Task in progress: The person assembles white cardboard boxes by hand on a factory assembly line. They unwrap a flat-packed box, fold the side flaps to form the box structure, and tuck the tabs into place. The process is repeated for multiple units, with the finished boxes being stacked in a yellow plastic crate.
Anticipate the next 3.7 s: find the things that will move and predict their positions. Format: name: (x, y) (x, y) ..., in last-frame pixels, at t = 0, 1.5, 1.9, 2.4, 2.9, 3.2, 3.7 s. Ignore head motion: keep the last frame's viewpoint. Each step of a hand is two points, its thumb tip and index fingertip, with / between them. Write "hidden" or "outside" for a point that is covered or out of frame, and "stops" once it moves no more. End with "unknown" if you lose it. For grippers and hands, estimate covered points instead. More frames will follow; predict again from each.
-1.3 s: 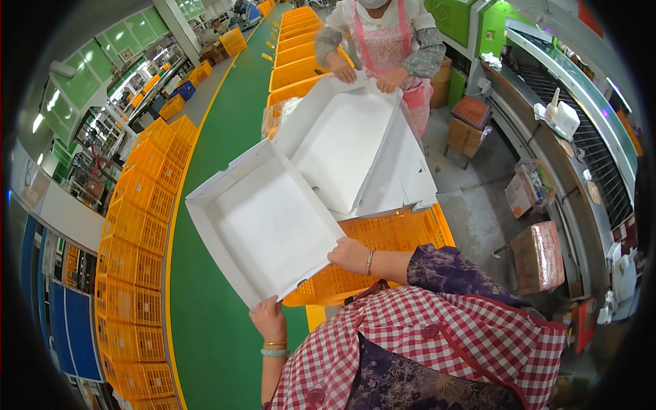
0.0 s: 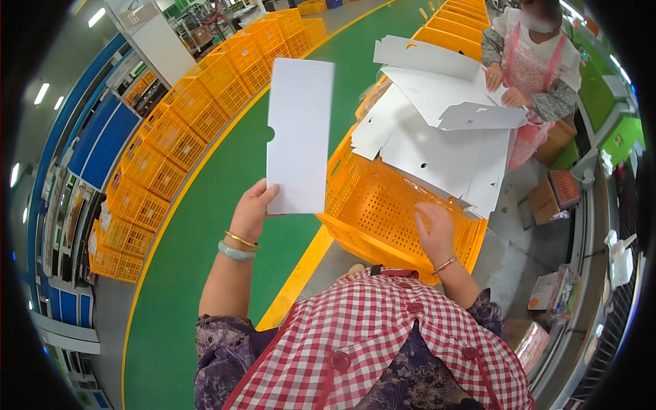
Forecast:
assembled white cardboard box: (299, 138) (390, 122) (382, 139) (369, 125) (374, 154) (400, 201) (394, 210)
left hand: (275, 187)/(281, 184) (306, 196)/(312, 189) (307, 200)/(309, 194) (308, 198)/(308, 191) (289, 177)/(293, 175) (317, 187)/(324, 189) (340, 198)/(338, 186)
right hand: (416, 217)/(417, 208) (461, 160)/(463, 153) (448, 164)/(448, 158) (436, 160)/(440, 150) (429, 188)/(424, 167) (425, 221)/(419, 202) (403, 208)/(402, 194)

